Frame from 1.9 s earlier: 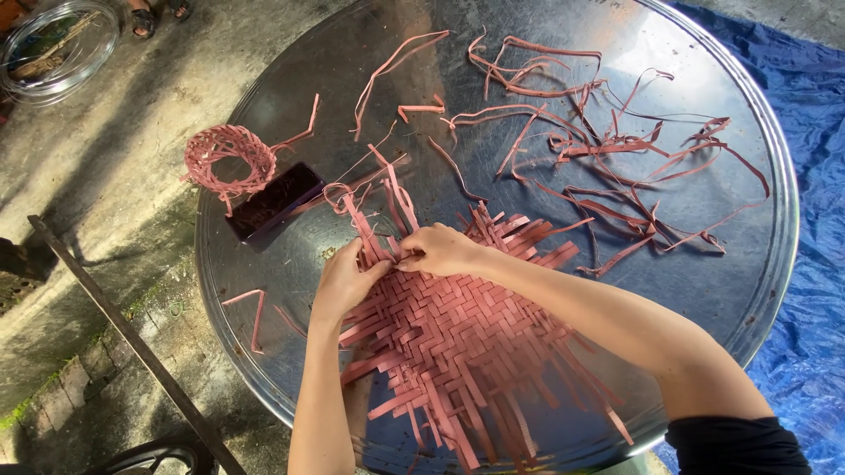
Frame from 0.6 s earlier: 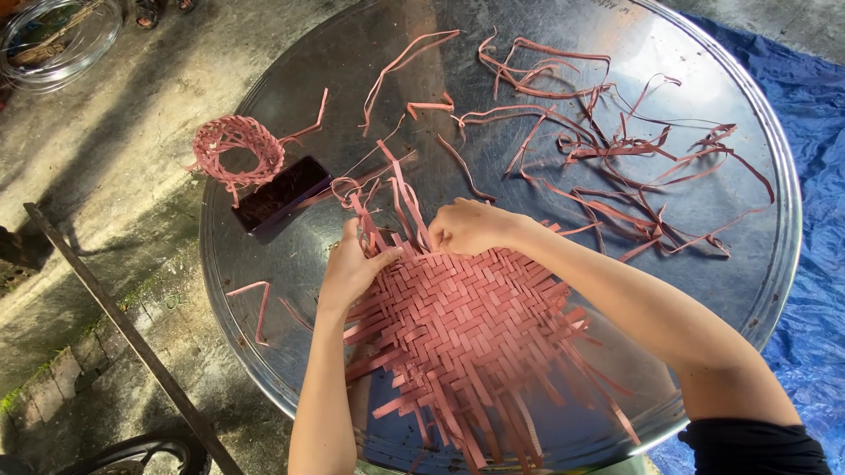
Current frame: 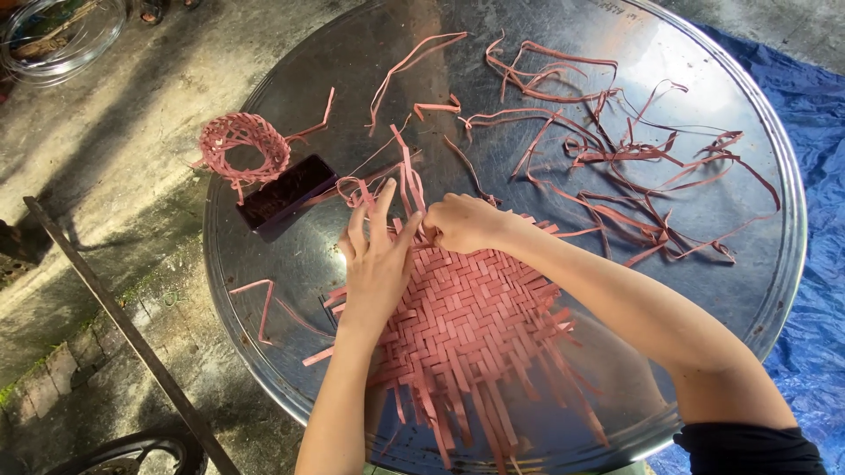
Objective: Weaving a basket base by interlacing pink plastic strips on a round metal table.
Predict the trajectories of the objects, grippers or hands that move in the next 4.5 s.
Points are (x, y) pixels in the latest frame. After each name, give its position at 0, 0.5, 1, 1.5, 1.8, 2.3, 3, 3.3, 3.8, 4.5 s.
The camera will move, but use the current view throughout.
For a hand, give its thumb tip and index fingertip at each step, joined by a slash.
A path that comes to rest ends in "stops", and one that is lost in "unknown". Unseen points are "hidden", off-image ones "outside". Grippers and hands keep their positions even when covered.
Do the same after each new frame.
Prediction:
left hand: (404, 246)/(415, 220) (401, 253)/(416, 248) (398, 266)/(414, 257) (408, 247)/(406, 243) (408, 244)/(402, 240) (408, 250)/(405, 243) (403, 250)/(406, 245) (414, 253)/(409, 245) (415, 277)/(410, 254) (424, 299)/(399, 260)
right hand: (439, 239)/(433, 246) (420, 237)/(425, 247) (404, 218)/(402, 214) (412, 207)/(414, 210) (408, 213)/(412, 208) (401, 219)/(408, 216) (411, 244)/(415, 232) (428, 252)/(412, 253) (438, 255)/(434, 241) (435, 263)/(431, 243)

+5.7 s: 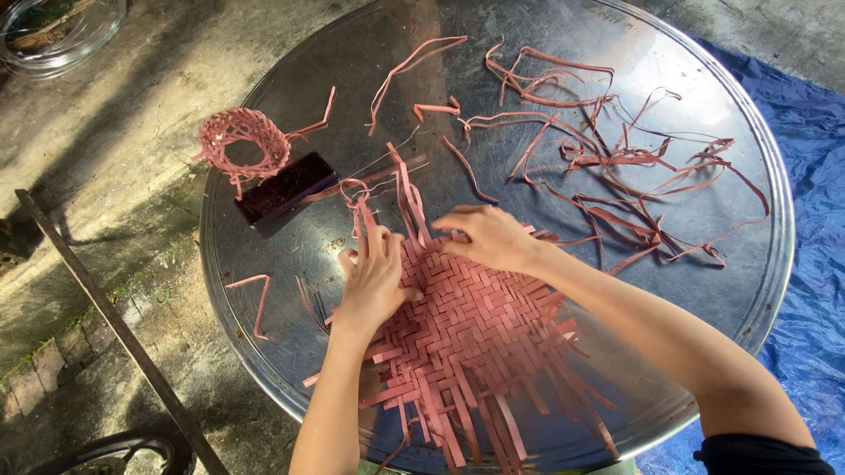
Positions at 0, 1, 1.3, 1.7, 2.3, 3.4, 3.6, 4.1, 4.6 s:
left hand: (423, 300)/(400, 250) (423, 241)/(414, 216) (428, 241)/(418, 219) (435, 243)/(423, 227) (431, 245)/(436, 238) (432, 250)/(439, 246) (435, 248)/(438, 240) (440, 251)/(440, 243) (454, 283)/(433, 235)
right hand: (444, 245)/(438, 235) (471, 240)/(456, 234) (466, 235)/(460, 237) (458, 227)/(462, 233) (439, 231)/(440, 229) (451, 242)/(454, 251) (449, 245)/(456, 255) (453, 244)/(452, 247) (465, 247)/(472, 241)

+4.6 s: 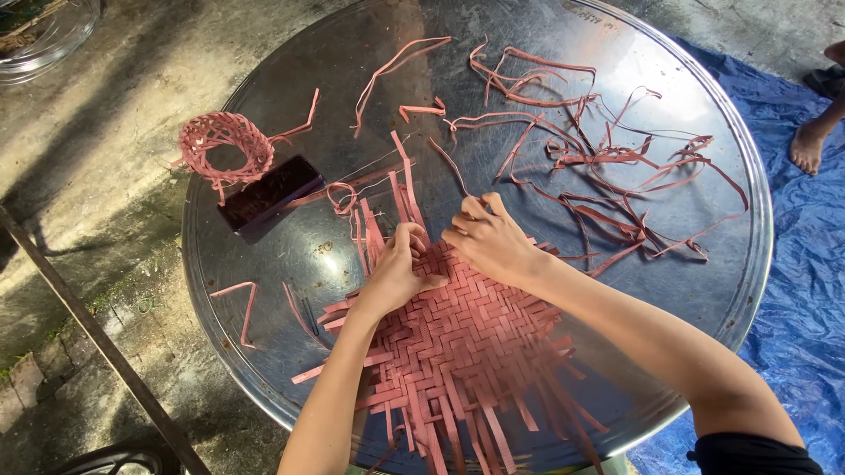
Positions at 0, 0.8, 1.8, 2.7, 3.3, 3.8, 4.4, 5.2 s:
left hand: (444, 285)/(422, 237) (448, 287)/(428, 242) (454, 235)/(451, 238) (463, 249)/(452, 249) (464, 255)/(457, 237) (464, 260)/(461, 253) (461, 249)/(463, 246) (476, 250)/(481, 246)
right hand: (454, 248)/(461, 242) (456, 253)/(464, 255) (484, 231)/(482, 231) (473, 230)/(461, 231) (483, 247)/(480, 243) (470, 220)/(467, 224) (491, 241)/(492, 233) (504, 242)/(501, 242)

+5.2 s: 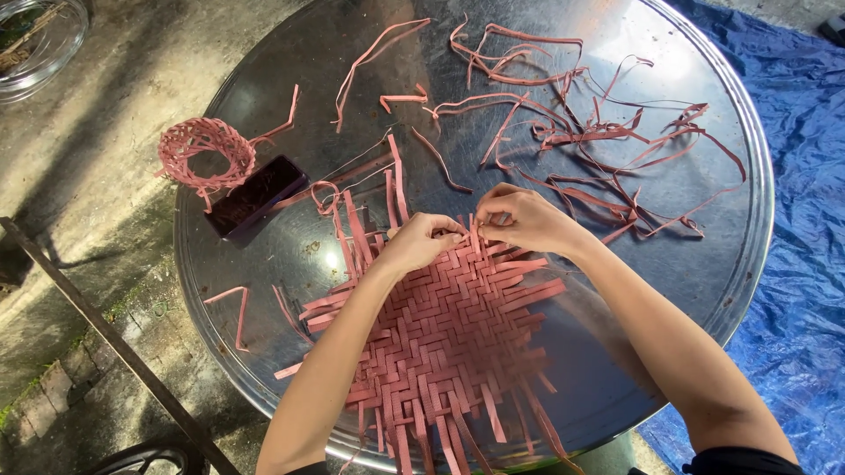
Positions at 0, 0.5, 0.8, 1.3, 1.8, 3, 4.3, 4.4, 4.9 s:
left hand: (460, 240)/(466, 236) (443, 279)/(432, 239) (444, 279)/(431, 249) (443, 278)/(430, 249) (442, 277)/(430, 250) (367, 274)/(360, 251) (388, 297)/(367, 271) (388, 296)/(367, 272) (391, 298)/(372, 262)
right hand: (484, 232)/(482, 232) (484, 228)/(467, 205) (462, 252)/(462, 247) (457, 254)/(462, 249) (461, 255)/(465, 249) (449, 319)/(439, 280) (454, 323)/(454, 287) stops

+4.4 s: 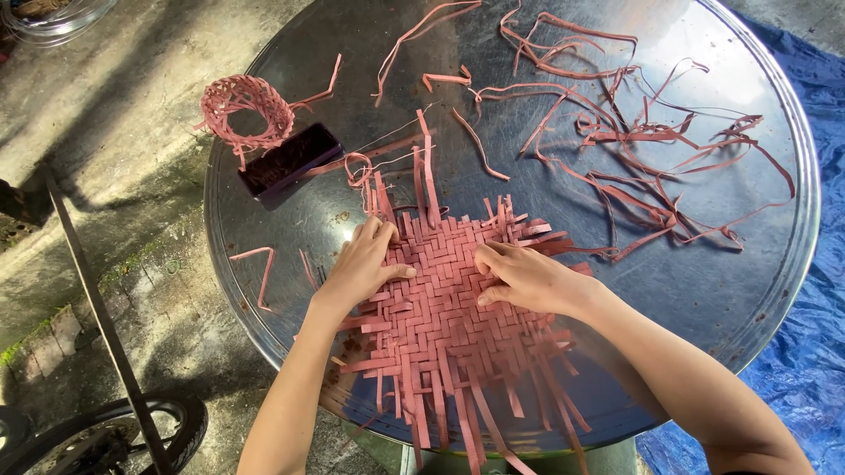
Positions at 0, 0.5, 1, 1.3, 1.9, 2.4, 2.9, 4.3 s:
pink woven basket base: (456, 302) (457, 302) (458, 297) (452, 296) (454, 293) (443, 277) (436, 232) (451, 271)
left hand: (414, 274)/(395, 248) (417, 276)/(402, 238) (382, 266)/(367, 229) (358, 273)/(344, 246) (379, 257)/(363, 239) (370, 242)/(373, 237) (349, 276)/(358, 271) (398, 356)/(430, 317)
right hand: (480, 305)/(483, 271) (479, 307)/(482, 272) (511, 264)/(509, 234) (535, 239)/(541, 220) (537, 229)/(544, 232) (546, 185)/(550, 165) (686, 109)/(705, 100) (476, 349)/(484, 319)

